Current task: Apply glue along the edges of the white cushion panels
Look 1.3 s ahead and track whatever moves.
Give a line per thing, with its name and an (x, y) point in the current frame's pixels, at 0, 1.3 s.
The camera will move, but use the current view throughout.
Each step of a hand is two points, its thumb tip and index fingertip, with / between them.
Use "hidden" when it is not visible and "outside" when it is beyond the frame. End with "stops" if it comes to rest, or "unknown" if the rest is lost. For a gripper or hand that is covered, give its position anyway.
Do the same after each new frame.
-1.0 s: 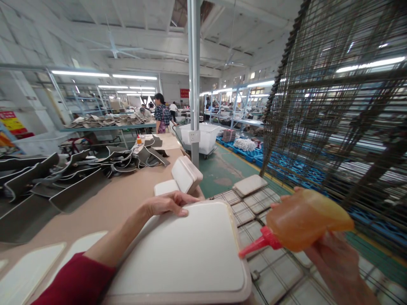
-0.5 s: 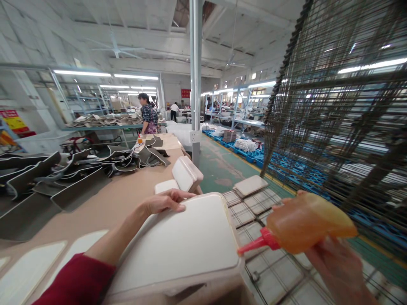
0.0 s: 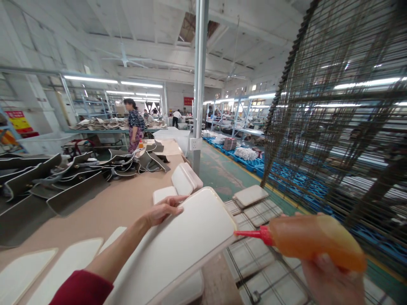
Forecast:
amber glue bottle with red nozzle: (308, 239) (285, 225)
white cushion panel: (178, 248) (186, 242)
right hand: (313, 246)/(319, 222) (287, 227)/(296, 211)

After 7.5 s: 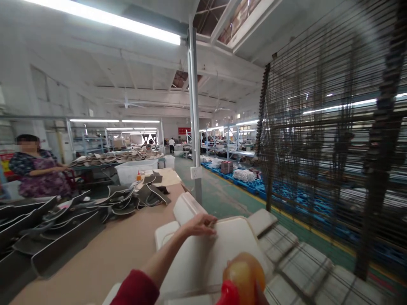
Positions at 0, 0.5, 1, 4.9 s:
amber glue bottle with red nozzle: hidden (267, 267) (256, 240) hidden
white cushion panel: (209, 258) (170, 267) (150, 299) (163, 292)
left hand: (218, 235)/(218, 226) (177, 238)/(179, 242) (163, 255)/(173, 257) (167, 245)/(177, 241)

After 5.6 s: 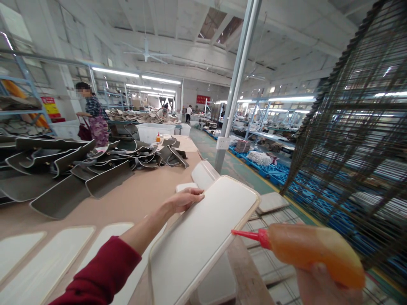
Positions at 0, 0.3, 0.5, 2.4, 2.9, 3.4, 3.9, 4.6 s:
amber glue bottle with red nozzle: (310, 249) (307, 249) (305, 249) hidden (284, 266) (284, 252) (280, 208) (286, 201)
white cushion panel: (202, 237) (202, 237) (203, 236) (211, 218) (208, 213) (205, 206) (210, 226) (219, 234)
left hand: (207, 199)/(212, 196) (208, 198)/(212, 195) (208, 196)/(212, 193) (208, 189)/(210, 187) (205, 185)/(205, 183) (198, 180)/(198, 178) (211, 187)/(211, 184) (223, 195)/(226, 190)
right hand: (308, 254)/(313, 236) (309, 254)/(310, 235) (308, 253)/(304, 233) unknown

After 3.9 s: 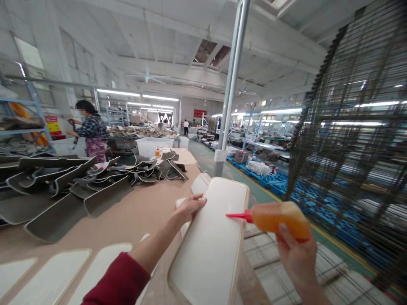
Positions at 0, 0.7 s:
amber glue bottle with red nozzle: (277, 219) (282, 212)
white cushion panel: (212, 241) (221, 249)
left hand: (211, 200)/(211, 197) (223, 208)/(226, 203)
right hand: (278, 226)/(291, 213) (284, 213)/(301, 203)

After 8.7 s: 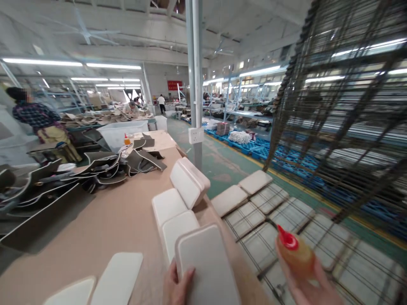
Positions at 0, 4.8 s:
white cushion panel: (207, 271) outside
left hand: (192, 265)/(188, 255) outside/(252, 261)

